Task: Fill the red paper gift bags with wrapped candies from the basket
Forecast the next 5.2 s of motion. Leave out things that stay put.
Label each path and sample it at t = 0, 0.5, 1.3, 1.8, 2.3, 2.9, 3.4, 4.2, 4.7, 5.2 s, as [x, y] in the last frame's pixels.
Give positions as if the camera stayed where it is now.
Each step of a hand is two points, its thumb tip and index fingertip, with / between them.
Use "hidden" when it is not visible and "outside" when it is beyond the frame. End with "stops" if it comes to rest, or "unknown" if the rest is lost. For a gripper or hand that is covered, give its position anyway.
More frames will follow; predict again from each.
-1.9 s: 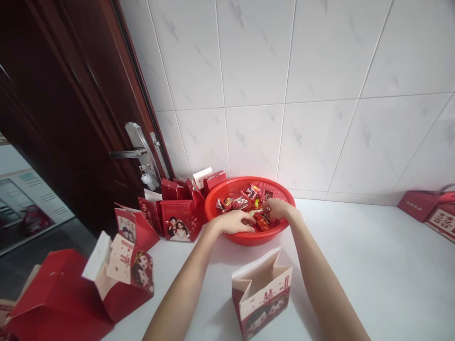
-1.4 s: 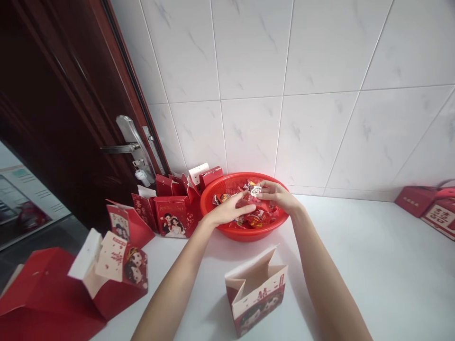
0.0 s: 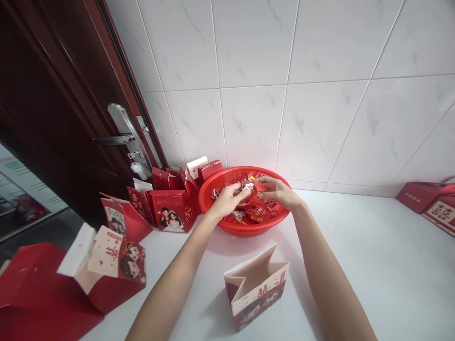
bunch of red wrapped candies: [257, 190] [259, 191] [256, 192] [255, 194] [254, 195] [255, 199] stops
right hand: [257, 197]/[254, 184] [258, 192]/[261, 187] [257, 185]/[263, 191] [257, 184]/[262, 190] [255, 187]/[258, 192] [256, 193]/[258, 191] [259, 197]/[262, 192] [259, 192]/[263, 190] [258, 193]/[262, 192] [259, 187]/[259, 190]

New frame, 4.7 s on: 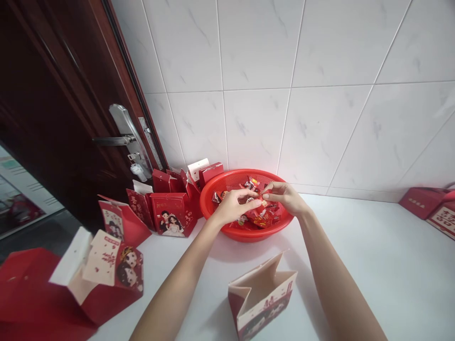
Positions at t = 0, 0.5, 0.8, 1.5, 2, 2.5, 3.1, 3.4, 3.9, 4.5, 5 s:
bunch of red wrapped candies: [260, 205] [260, 203] [261, 202] [260, 197] [266, 193] [263, 198] [265, 197] [263, 198] [269, 189] [274, 192] [265, 204]
red and white wrapped candy: hidden hidden hidden [247, 195] [247, 189] [251, 193] [253, 193] [252, 193] [246, 191] [236, 196] [236, 196]
left hand: [261, 201]/[259, 200] [259, 200]/[257, 202] [261, 200]/[258, 203] [258, 195]/[257, 196] [249, 195]/[249, 177] [253, 199]/[253, 183] [258, 203]/[256, 190] [258, 203]/[256, 190] [248, 195]/[249, 193] [254, 232]/[264, 235] [258, 231]/[264, 224]
right hand: [262, 197]/[266, 196] [262, 191]/[262, 194] [262, 192]/[266, 196] [262, 194]/[265, 195] [269, 184]/[270, 186] [260, 191]/[262, 195] [260, 192]/[263, 195] [260, 192]/[261, 193] [262, 189]/[262, 186] [265, 183]/[269, 189] [263, 215]/[262, 206]

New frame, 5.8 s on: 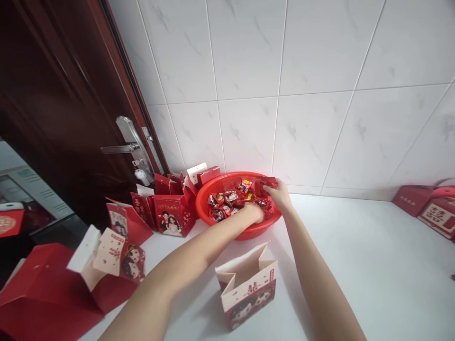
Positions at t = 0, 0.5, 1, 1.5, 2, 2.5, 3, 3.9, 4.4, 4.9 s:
bunch of red wrapped candies: [266, 186] [266, 185] [267, 186] [270, 183] [266, 183] [265, 182] [271, 180] [277, 179] stops
left hand: [252, 224]/[260, 223] [252, 224]/[256, 221] [253, 188]/[248, 189] [245, 186]/[249, 186] [250, 199]/[253, 191] [255, 192]/[252, 187] [261, 186]/[263, 173] [257, 213]/[253, 209] [247, 210]/[248, 202] [260, 212]/[260, 204]
right hand: [263, 186]/[265, 182] [263, 186]/[264, 182] [258, 184]/[263, 184] [258, 185]/[265, 184] [257, 187]/[262, 183] [259, 190]/[258, 184] [259, 182]/[263, 179] [269, 177]/[276, 177] stops

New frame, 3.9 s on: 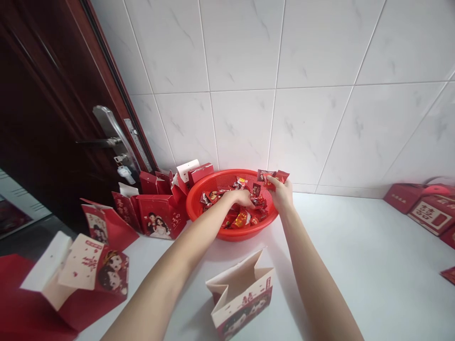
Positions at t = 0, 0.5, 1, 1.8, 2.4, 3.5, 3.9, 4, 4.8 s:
red and cream gift bag with cartoon couple: [241, 296] [241, 296] [241, 296] [241, 296] [241, 296] [241, 296] [241, 296] [243, 298] [246, 286]
bunch of red wrapped candies: [274, 177] [273, 177] [272, 177] [273, 178] [271, 177] [254, 173] [299, 186] [288, 211] [248, 251]
left hand: [252, 213]/[247, 209] [242, 209]/[243, 202] [255, 211]/[255, 203] [257, 185]/[246, 189] [253, 172]/[252, 175] [244, 188]/[235, 169] [224, 275]/[225, 276] [225, 282]/[223, 303] [225, 291]/[231, 259]
right hand: [265, 175]/[273, 175] [265, 175]/[272, 175] [265, 176]/[272, 175] [265, 176]/[272, 175] [265, 176]/[270, 175] [241, 182]/[245, 173] [270, 200]/[271, 177] [263, 229]/[257, 205] [252, 261]/[227, 260]

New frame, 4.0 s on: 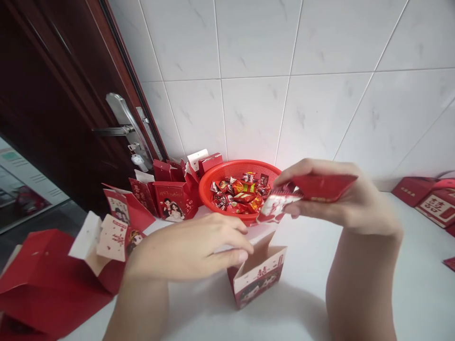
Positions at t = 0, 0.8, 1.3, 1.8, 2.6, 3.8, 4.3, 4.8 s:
red and cream gift bag with cartoon couple: [257, 272] [258, 264] [259, 264] [259, 266] hidden [268, 230] [276, 218] [264, 220]
bunch of red wrapped candies: [309, 192] [264, 231] [265, 227] [266, 234] [265, 218] hidden hidden hidden
left hand: [246, 255]/[243, 273] [243, 264]/[246, 239] [245, 263]/[255, 240] [247, 264]/[254, 244] unknown
right hand: [285, 209]/[279, 187] [267, 240]/[244, 238] [271, 233]/[255, 239] [274, 235]/[253, 244] [246, 237]/[247, 218] [280, 224]/[262, 182] [279, 193]/[297, 189] [297, 185]/[286, 172]

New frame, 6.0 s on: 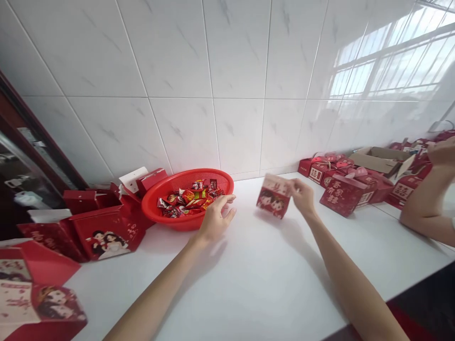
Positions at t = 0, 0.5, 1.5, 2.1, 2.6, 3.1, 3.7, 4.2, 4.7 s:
red and cream gift bag with cartoon couple: [274, 197] [288, 199] [321, 203] stops
red and cream gift bag with cartoon couple: outside outside outside outside outside hidden [215, 252] [209, 252] [216, 248]
left hand: [235, 208]/[237, 198] [237, 215]/[241, 216] [181, 213]/[185, 211] outside unknown

